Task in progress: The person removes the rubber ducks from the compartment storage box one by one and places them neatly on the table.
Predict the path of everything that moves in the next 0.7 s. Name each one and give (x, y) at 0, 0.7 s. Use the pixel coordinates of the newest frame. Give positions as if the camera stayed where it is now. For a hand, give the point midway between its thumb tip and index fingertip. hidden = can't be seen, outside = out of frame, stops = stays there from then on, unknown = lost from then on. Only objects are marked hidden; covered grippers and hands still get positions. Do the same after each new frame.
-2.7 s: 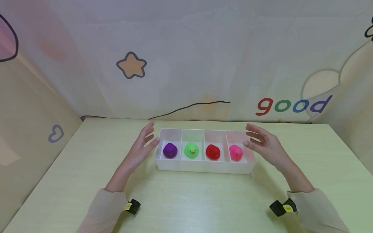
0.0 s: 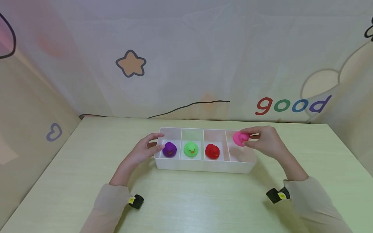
pink rubber duck: (240, 138) (263, 131)
right hand: (241, 136) (263, 128)

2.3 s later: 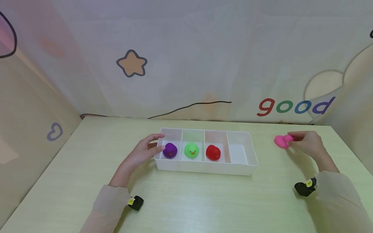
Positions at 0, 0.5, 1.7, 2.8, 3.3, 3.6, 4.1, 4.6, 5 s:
right hand: (282, 137) (288, 136) (288, 129) (244, 131) (227, 137) (220, 140) (212, 147) (212, 153) (212, 153)

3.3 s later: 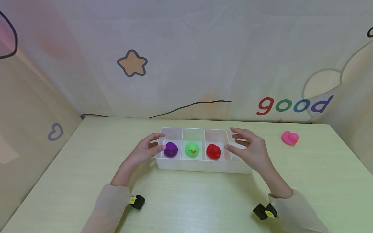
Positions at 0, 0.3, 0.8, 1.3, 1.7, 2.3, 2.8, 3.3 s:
red rubber duck: (213, 151) (213, 151) (213, 151) (213, 152) (212, 152) (213, 146) (219, 140) hidden
right hand: (227, 136) (220, 139) (212, 146) (212, 151) (213, 152) (213, 146) (220, 138) unknown

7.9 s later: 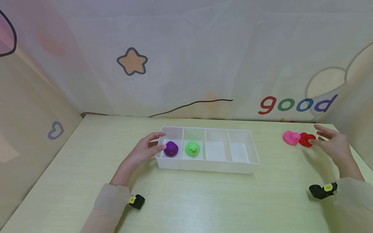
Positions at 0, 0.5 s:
right hand: (303, 129) (293, 127)

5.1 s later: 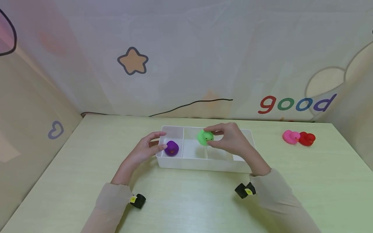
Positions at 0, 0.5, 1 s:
green rubber duck: (205, 137) (223, 134) (247, 132)
right hand: (207, 136) (224, 132) (247, 129)

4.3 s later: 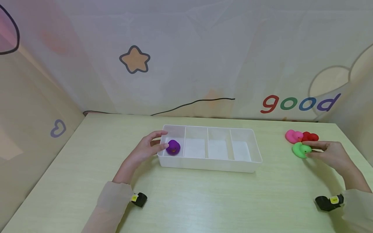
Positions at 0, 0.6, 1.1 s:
right hand: (297, 146) (296, 140) (283, 138)

